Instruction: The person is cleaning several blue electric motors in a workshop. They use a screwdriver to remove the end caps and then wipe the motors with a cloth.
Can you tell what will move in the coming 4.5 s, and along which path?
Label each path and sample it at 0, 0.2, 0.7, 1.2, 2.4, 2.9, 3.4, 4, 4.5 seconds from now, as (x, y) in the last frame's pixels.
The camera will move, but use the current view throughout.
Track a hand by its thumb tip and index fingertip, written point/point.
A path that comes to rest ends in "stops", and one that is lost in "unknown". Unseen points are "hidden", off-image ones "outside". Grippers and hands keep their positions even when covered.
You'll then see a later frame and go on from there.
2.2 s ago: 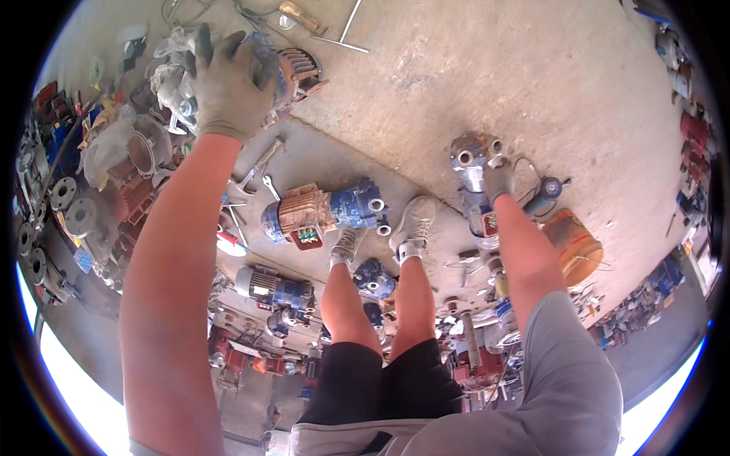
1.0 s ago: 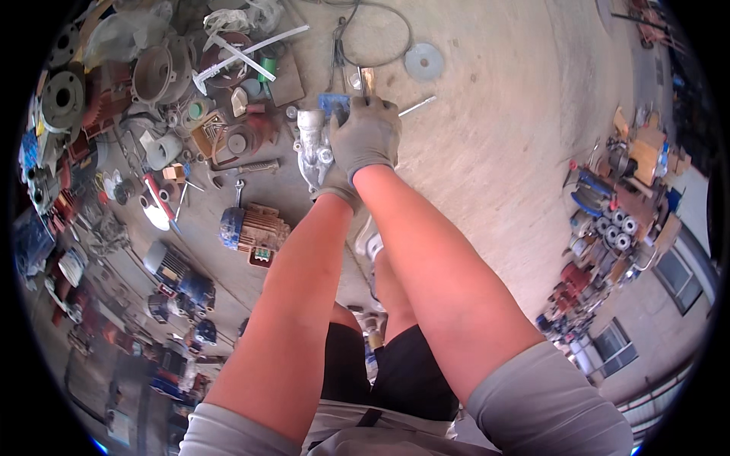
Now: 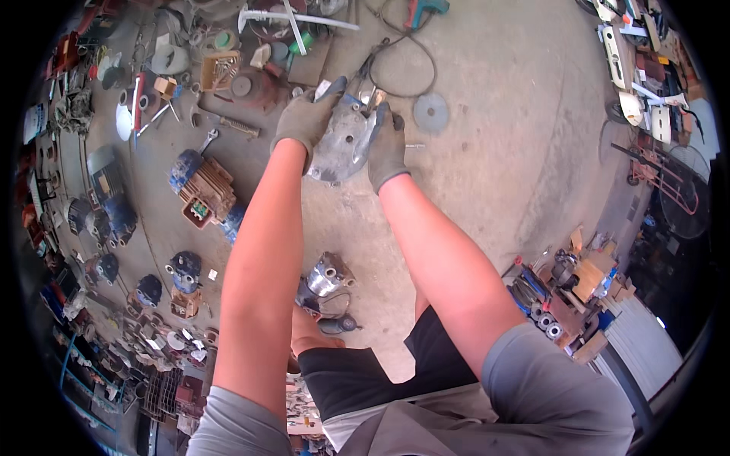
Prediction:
blue electric motor with silver pump head: (342, 137) (344, 157) (339, 195) (344, 203) (354, 198) stops
left hand: (338, 89)/(318, 94) (318, 128)/(312, 128) (329, 248)/(353, 236) (351, 257)/(356, 252) (312, 268)/(325, 288) (248, 265)/(263, 273) (194, 315)/(199, 304) (222, 301)/(222, 300) (218, 313)/(216, 308)
right hand: (386, 105)/(379, 112) (388, 139)/(377, 137) (418, 224)/(397, 216) (409, 247)/(398, 243) (325, 208)/(322, 217) (225, 218)/(230, 226) (176, 272)/(166, 256) (173, 263)/(165, 255) (170, 272)/(169, 257)

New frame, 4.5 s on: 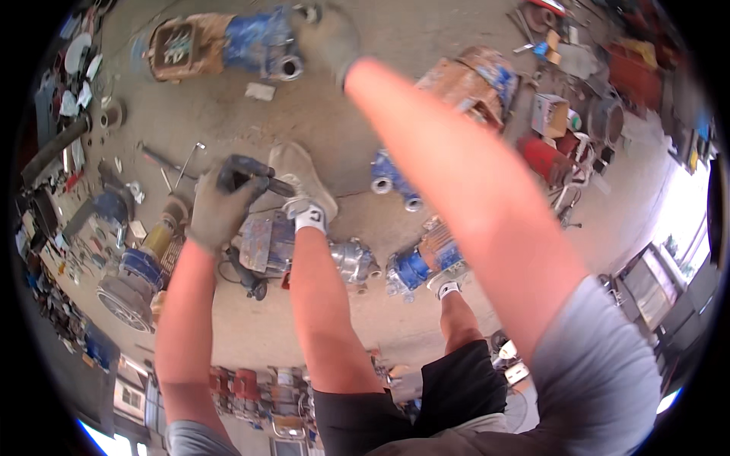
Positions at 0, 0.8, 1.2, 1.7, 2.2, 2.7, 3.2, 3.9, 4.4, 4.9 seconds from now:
black and yellow screwdriver: (262, 181) (548, 266) (532, 231) (516, 215) (520, 211) (491, 198) (513, 214) (508, 189) (494, 202) (509, 212)
left hand: (257, 179)/(259, 165) (525, 83)/(504, 56) (496, 47)/(469, 21) (494, 51)/(464, 24) (500, 56)/(472, 30) (499, 54)/(472, 31) (493, 53)/(466, 28) (488, 47)/(461, 21) (494, 50)/(467, 24) (493, 51)/(467, 26)
right hand: (288, 18)/(310, 9) (536, 267)/(537, 254) (529, 226)/(524, 225) (506, 217)/(507, 214) (507, 214)/(509, 207) (481, 199)/(482, 195) (504, 213)/(501, 212) (497, 186)/(493, 190) (484, 200)/(482, 200) (503, 205)/(497, 208)

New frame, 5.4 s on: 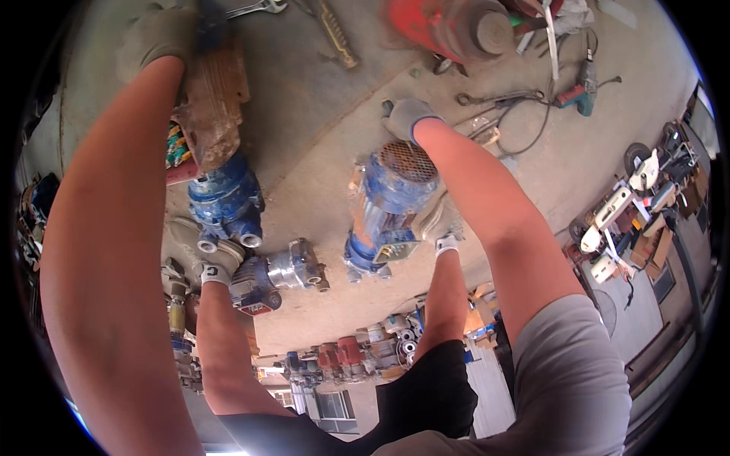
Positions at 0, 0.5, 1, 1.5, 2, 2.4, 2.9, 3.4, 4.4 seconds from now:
black and yellow screwdriver: (390, 112) (474, 190) (466, 406) (243, 412) (108, 306) (106, 209) (135, 167) (139, 183) (185, 266)
left hand: outside/(154, 4) outside (179, 372)/(168, 356) (252, 338)/(262, 332) (284, 356)/(298, 352) (232, 320)/(247, 313) (242, 272)/(248, 264) (219, 280)/(232, 273) (215, 282)/(226, 277)
right hand: (388, 113)/(400, 113) (471, 192)/(473, 177) (439, 405)/(447, 393) (214, 399)/(215, 382) (114, 320)/(105, 295) (113, 226)/(109, 198) (137, 177)/(136, 159) (141, 192)/(137, 176) (189, 274)/(190, 264)

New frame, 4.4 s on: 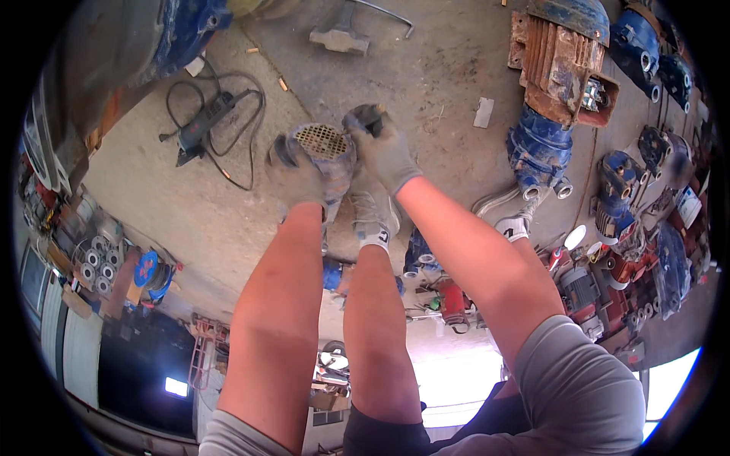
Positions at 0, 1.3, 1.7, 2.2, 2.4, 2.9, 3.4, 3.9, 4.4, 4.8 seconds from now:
black and yellow screwdriver: (363, 120) (347, 132) (329, 79) (367, 116) (353, 123) (315, 90) (320, 122) (333, 77) (541, 362) (600, 326)
left hand: (295, 141)/(281, 137) (301, 142)/(282, 136) (300, 141)/(284, 137) (302, 141)/(284, 135) (302, 141)/(283, 136) (302, 140)/(284, 136) (301, 142)/(283, 137) (302, 143)/(284, 134) (459, 127)/(436, 77) (606, 85)/(598, 57)
right hand: (347, 125)/(353, 116) (336, 137)/(335, 123) (316, 86)/(329, 87) (357, 122)/(358, 115) (344, 133)/(345, 123) (308, 100)/(326, 97) (309, 127)/(321, 121) (320, 79)/(336, 76) (534, 360)/(535, 350) (599, 325)/(601, 317)

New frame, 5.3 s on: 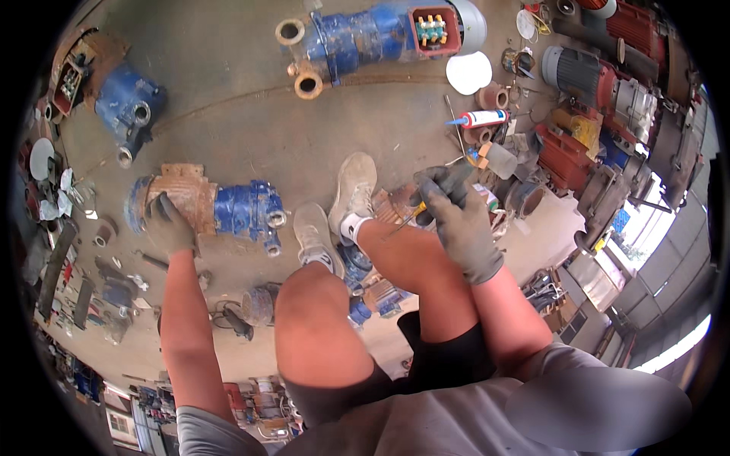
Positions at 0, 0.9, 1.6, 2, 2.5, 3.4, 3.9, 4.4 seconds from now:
black and yellow screwdriver: (429, 203) (437, 146) (396, 120) (468, 187) (442, 191) (445, 184) (431, 182) (425, 171)
left hand: (165, 197)/(161, 196) (161, 196)/(156, 195) (325, 165)/(310, 158) (493, 233)/(486, 226) (504, 254)/(504, 254) (496, 255)/(496, 254) (482, 231)/(480, 227) (430, 183)/(423, 177)
right hand: (428, 189)/(421, 180) (432, 162)/(433, 154) (405, 142)/(403, 135) (465, 182)/(460, 181) (438, 196)/(439, 189) (442, 184)/(439, 183) (427, 185)/(424, 184) (422, 183)/(421, 176)

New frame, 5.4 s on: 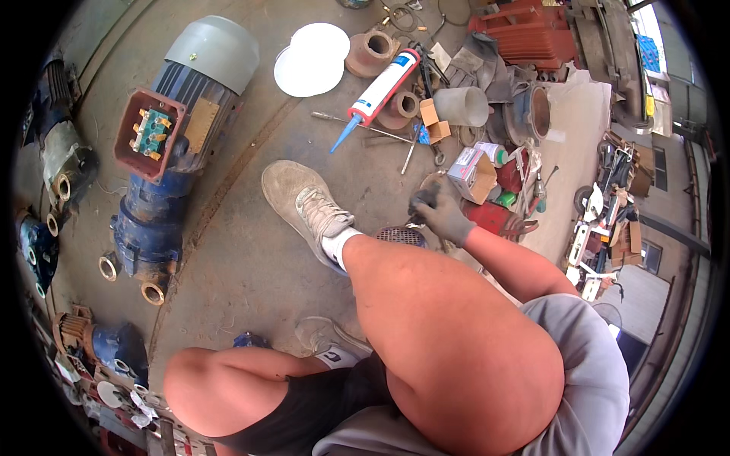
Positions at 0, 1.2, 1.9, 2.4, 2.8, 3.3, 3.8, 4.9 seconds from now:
black and yellow screwdriver: (420, 205) (418, 204) (362, 213) (394, 133) outside (262, 41) (225, 18) (220, 29)
left hand: (218, 341)/(211, 341) (187, 364)/(185, 364) (184, 387)/(184, 388) (184, 378)/(177, 374) (159, 73)/(136, 67) (175, 89)/(158, 84) stops
right hand: (413, 205)/(410, 205) (406, 203)/(407, 208) (363, 223)/(375, 216) (374, 124)/(375, 122) outside (245, 43)/(246, 41) (212, 18)/(219, 35) (214, 37)/(227, 47)

